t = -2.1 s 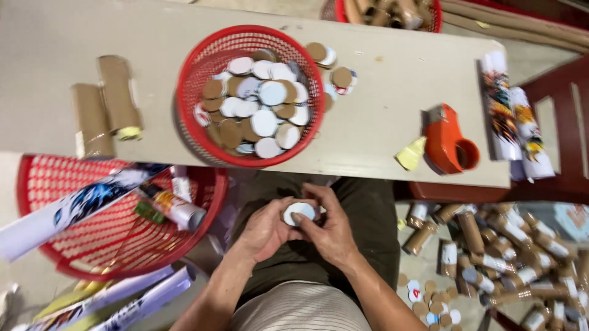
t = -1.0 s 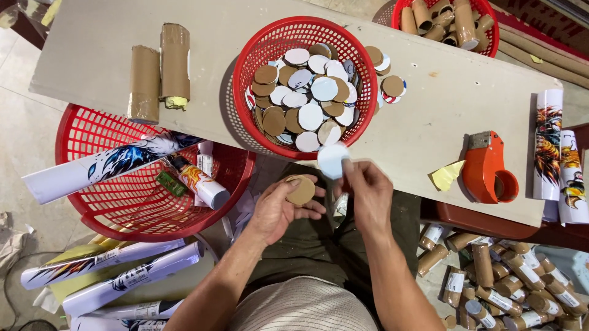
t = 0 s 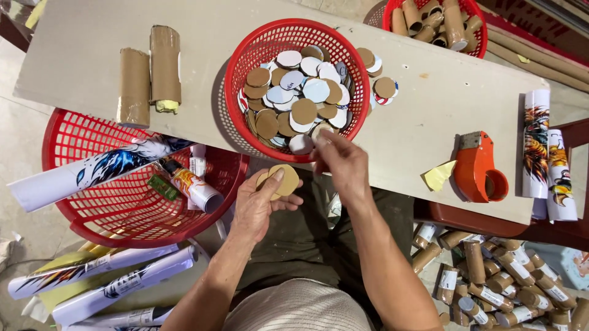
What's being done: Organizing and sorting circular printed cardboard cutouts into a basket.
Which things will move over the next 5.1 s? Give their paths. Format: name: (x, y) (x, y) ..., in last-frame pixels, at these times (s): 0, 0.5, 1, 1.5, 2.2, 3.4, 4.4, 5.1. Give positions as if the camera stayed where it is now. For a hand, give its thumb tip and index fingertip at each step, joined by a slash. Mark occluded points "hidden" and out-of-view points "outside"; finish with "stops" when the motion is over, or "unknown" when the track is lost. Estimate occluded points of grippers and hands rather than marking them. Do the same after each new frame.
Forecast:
small stack of printed cardboard discs: (385, 89) (385, 89) (385, 89) (381, 109) (357, 170) (312, 195) (297, 210) (375, 175)
left hand: (277, 173)/(288, 173) (267, 166)/(287, 163) (285, 122)/(266, 93) (298, 174)/(281, 142) (328, 195)/(310, 167) (306, 186)/(314, 183) (294, 192)/(308, 186) (281, 179)/(302, 169)
right hand: (323, 136)/(319, 130) (306, 133)/(310, 119) (390, 121)/(394, 115) (373, 117)/(388, 102) (352, 176)/(360, 166) (332, 191)/(331, 196) (328, 155)/(326, 155) (389, 177)/(403, 163)

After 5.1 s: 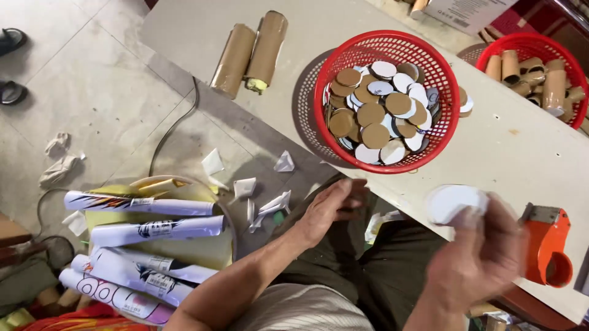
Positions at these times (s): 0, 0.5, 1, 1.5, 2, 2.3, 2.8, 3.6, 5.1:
bunch of brown and white cardboard discs: (465, 102) (465, 102) (447, 106) hidden hidden hidden (460, 182) (482, 193) (434, 177)
left hand: (345, 184)/(363, 182) (352, 210)/(351, 213) (347, 209)/(345, 216) (362, 211)/(355, 217) (362, 216)/(357, 222) (362, 214)/(356, 221) (361, 217)/(355, 218) (455, 197)/(453, 175) (408, 182)/(426, 169)
right hand: (464, 212)/(483, 202) (458, 155)/(469, 147) (407, 137)/(422, 105) (412, 183)/(425, 161) (415, 187)/(435, 163) (415, 193)/(431, 173) (431, 185)/(444, 171) (438, 206)/(454, 209) (477, 194)/(483, 191)

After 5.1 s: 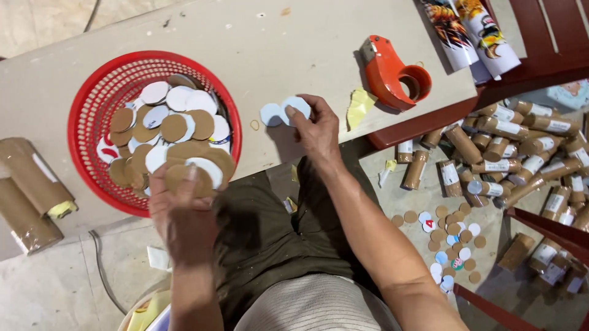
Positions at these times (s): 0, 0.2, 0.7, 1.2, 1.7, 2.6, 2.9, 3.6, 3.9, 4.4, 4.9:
red plastic basket of cardboard discs: (155, 133) (155, 133) (155, 133) (155, 133) (155, 133) (155, 133) (155, 133) (155, 133) (155, 133) (155, 133) (161, 153)
bunch of brown and white cardboard discs: (195, 169) (158, 176) (152, 185) (162, 183) (164, 185) (158, 197) (167, 192) (164, 200) (162, 187) (179, 171) (169, 169)
pale blue cardboard disc: (295, 109) (203, 122) (138, 140) (138, 140) hidden hidden hidden hidden hidden hidden hidden
pale blue cardboard disc: (271, 115) (272, 115) (275, 114) (213, 134) stops
left hand: (205, 177)/(196, 160) (149, 180)/(136, 168) (144, 185)/(135, 177) (155, 184)/(143, 174) (161, 184)/(153, 172) (172, 194)/(170, 188) (170, 187)/(156, 178) (163, 188)/(149, 181) (156, 191)/(143, 172) (166, 168)/(167, 162) (143, 196)/(79, 200)
right hand: (286, 112)/(296, 100) (239, 102)/(244, 85) (265, 116)/(276, 114) (189, 171)/(190, 171) (206, 126)/(212, 119) (191, 175)/(196, 174) (190, 167)/(192, 176) (189, 148)/(194, 153) (174, 171)/(184, 150) (195, 172)/(189, 156) (232, 155)/(247, 132)

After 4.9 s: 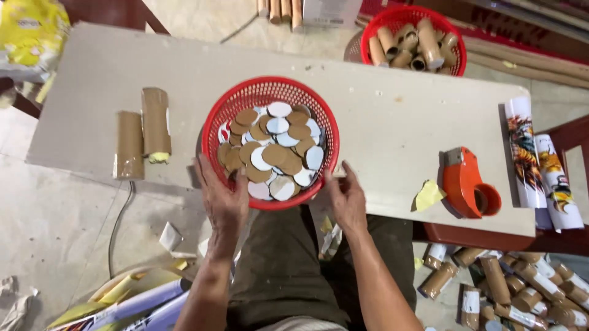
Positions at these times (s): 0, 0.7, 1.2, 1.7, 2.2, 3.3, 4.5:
red plastic basket of cardboard discs: (271, 143) (292, 126) stops
few brown and white cardboard discs: hidden hidden hidden hidden hidden (268, 125) (295, 139)
left hand: (246, 169)/(202, 150) (338, 177)/(323, 113) (302, 135)/(296, 102) (289, 163)/(273, 130) (291, 173)/(290, 143) (261, 129)/(256, 113) (292, 144)/(295, 130)
right hand: (327, 170)/(342, 157) (356, 212)/(369, 195) (389, 220)/(399, 210) (388, 218)/(395, 208) (379, 214)/(389, 201) (313, 140)/(317, 124) (288, 159)/(299, 118)

